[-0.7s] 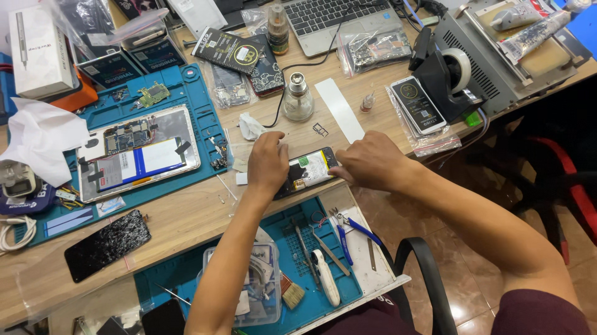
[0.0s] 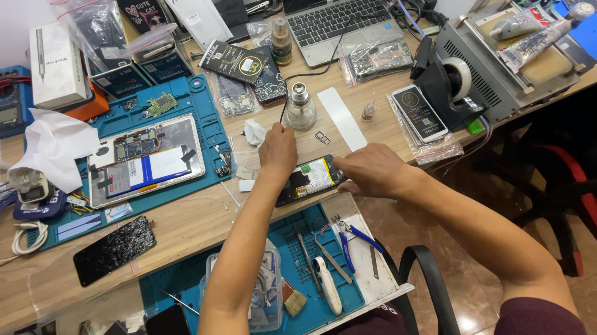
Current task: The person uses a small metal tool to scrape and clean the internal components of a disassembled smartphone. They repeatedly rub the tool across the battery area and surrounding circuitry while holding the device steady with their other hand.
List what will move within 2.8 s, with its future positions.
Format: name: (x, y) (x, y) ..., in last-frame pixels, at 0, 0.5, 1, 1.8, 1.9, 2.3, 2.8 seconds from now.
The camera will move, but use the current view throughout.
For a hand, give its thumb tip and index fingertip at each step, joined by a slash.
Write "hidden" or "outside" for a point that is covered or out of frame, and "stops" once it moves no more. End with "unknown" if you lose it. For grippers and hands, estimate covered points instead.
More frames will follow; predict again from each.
left hand: (291, 143)/(289, 140) (290, 140)/(290, 137) (296, 143)/(291, 144) (322, 177)/(324, 166) stops
right hand: (344, 186)/(338, 168) (342, 184)/(340, 170) (341, 180)/(346, 166) (344, 180)/(341, 169) (340, 179)/(350, 168) (340, 181)/(353, 168) (340, 181)/(341, 169)

